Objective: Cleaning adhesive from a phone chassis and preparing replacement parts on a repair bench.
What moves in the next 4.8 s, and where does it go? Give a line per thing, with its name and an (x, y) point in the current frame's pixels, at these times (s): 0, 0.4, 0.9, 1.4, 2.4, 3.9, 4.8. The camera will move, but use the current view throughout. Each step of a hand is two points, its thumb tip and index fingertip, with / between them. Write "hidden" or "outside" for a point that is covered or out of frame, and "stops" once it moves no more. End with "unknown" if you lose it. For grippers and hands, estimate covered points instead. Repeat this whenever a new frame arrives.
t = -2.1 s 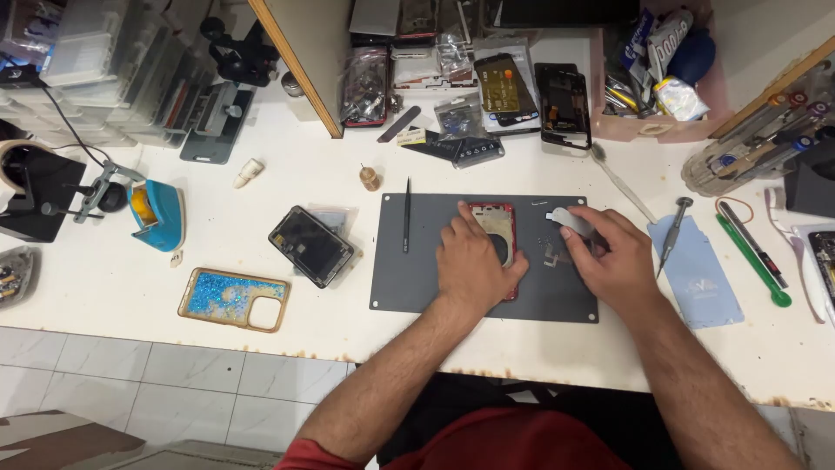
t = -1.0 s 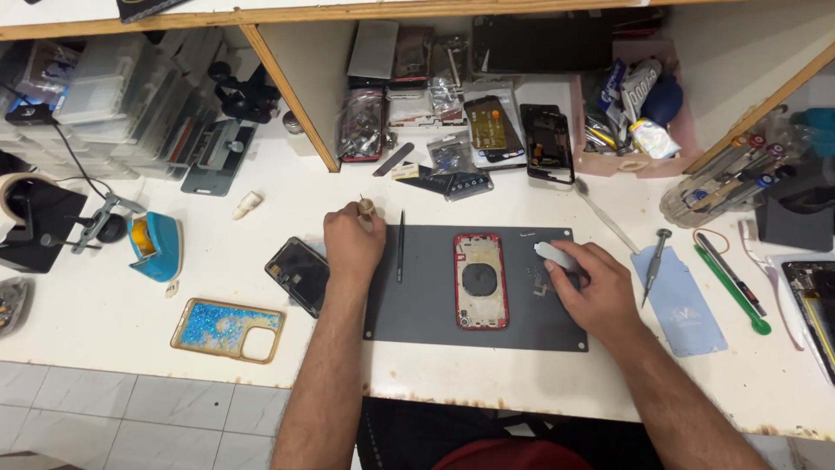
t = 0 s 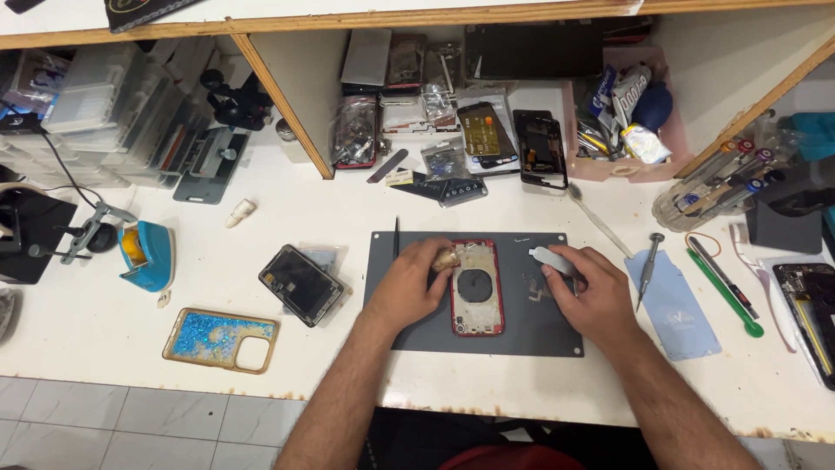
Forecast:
small brown dropper bottle: (445, 260) (449, 261) (452, 259) (450, 260) (349, 215) stops
flat metal scraper tool: (551, 260) (551, 260) (551, 260) (552, 260) (549, 259) (496, 257) (507, 247)
left hand: (447, 270)/(451, 242) (452, 267)/(453, 248) (455, 263)/(453, 248) (456, 264)/(453, 250) (358, 223)/(343, 207) (481, 347)/(457, 237) (486, 342)/(455, 239)
right hand: (549, 269)/(552, 249) (548, 269)/(551, 249) (548, 269)/(553, 249) (547, 268)/(551, 249) (547, 269)/(552, 249) (492, 265)/(486, 253) (496, 259)/(492, 253)

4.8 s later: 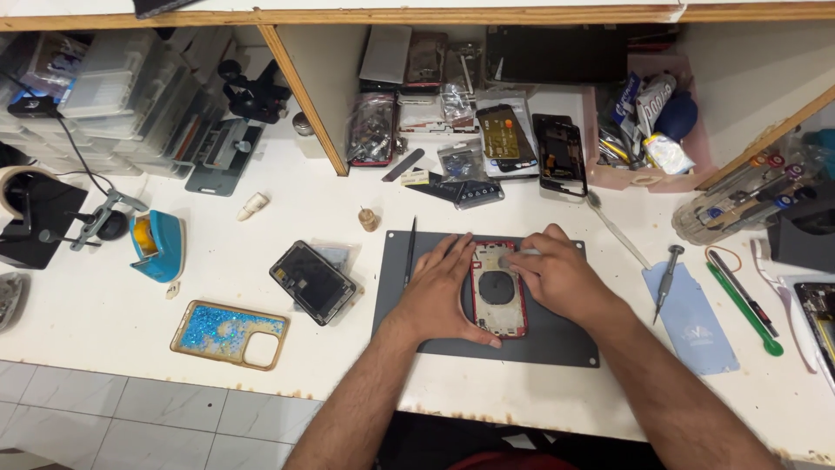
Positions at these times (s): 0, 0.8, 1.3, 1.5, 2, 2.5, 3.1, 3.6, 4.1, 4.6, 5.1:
flat metal scraper tool: (524, 255) (511, 254) (512, 257) (511, 254) (510, 254) (509, 252) (528, 225) (526, 190) (538, 197) (533, 202) (529, 225)
red phone chassis: (497, 289) (497, 289) (497, 289) (497, 289) (497, 289) (497, 289) (512, 273) (514, 270) (515, 268) (514, 259) (516, 259)
dark gray work mat: (485, 295) (485, 295) (485, 295) (485, 295) (485, 295) (485, 295) (501, 277) (502, 275) (501, 274) (503, 266) (504, 264)
left hand: (503, 351)/(472, 245) (504, 348)/(469, 243) (501, 348)/(470, 242) (501, 347)/(470, 242) (502, 349)/(472, 242) (483, 368)/(453, 260) (503, 350)/(476, 242) (513, 312)/(483, 215) (504, 342)/(496, 233) (520, 309)/(491, 210) (515, 311)/(488, 215)
right hand: (513, 266)/(508, 260) (511, 261)/(505, 255) (511, 262)/(500, 256) (511, 261)/(502, 251) (511, 262)/(504, 253) (510, 258)/(501, 243) (528, 231)/(522, 218) (523, 196)/(515, 181) (537, 201)/(529, 185) (533, 209)/(525, 193) (530, 231)/(519, 217)

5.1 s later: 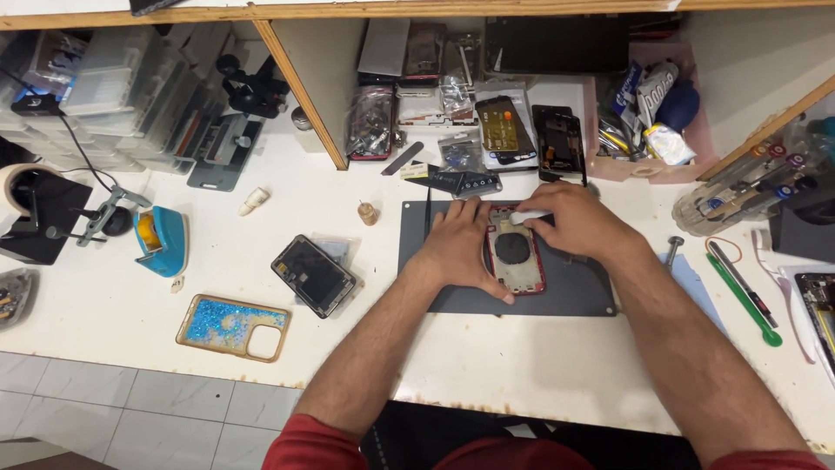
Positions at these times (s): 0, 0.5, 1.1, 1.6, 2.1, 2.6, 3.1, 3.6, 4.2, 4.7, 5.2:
left hand: (514, 301)/(487, 205) (510, 300)/(489, 204) (510, 301)/(490, 206) (510, 301)/(490, 206) (510, 300)/(490, 206) (517, 286)/(492, 203) (485, 224)/(493, 203) (485, 223)/(494, 202) stops

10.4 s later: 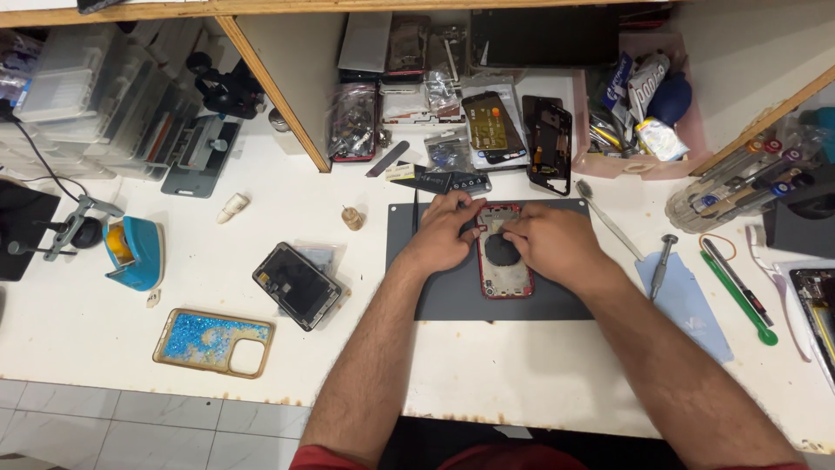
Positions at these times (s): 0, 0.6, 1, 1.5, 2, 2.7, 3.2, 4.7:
flat metal scraper tool: (509, 231) (500, 231) (499, 231) (499, 232) (500, 231) (502, 228) (518, 221) (523, 212)
right hand: (510, 236)/(507, 232) (501, 239)/(498, 236) (501, 238)/(500, 237) (497, 238)/(495, 232) (500, 237)/(498, 233) (499, 236)/(494, 229) (523, 226)/(514, 215) (520, 223)/(509, 223)

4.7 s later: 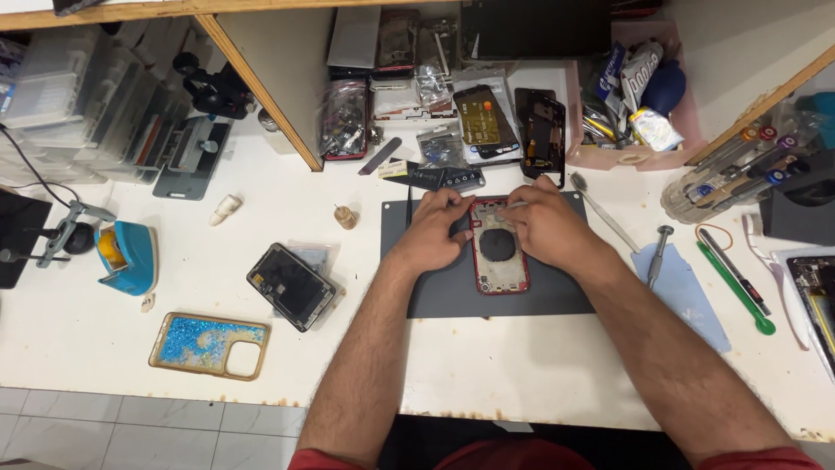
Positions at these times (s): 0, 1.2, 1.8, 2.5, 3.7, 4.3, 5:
flat metal scraper tool: (517, 206) (497, 207) (507, 207) (503, 207) (507, 211) (508, 216) (649, 259)
left hand: (470, 235)/(472, 201) (470, 236)/(473, 202) (470, 235)/(473, 202) (470, 235)/(473, 202) (470, 235)/(472, 202) (471, 236)/(472, 202) (549, 281)/(561, 266)
right hand: (515, 218)/(503, 218) (499, 215)/(486, 216) (511, 212)/(497, 210) (502, 213)/(489, 214) (502, 221)/(493, 220) (502, 219)/(492, 210) (650, 272)/(650, 248)

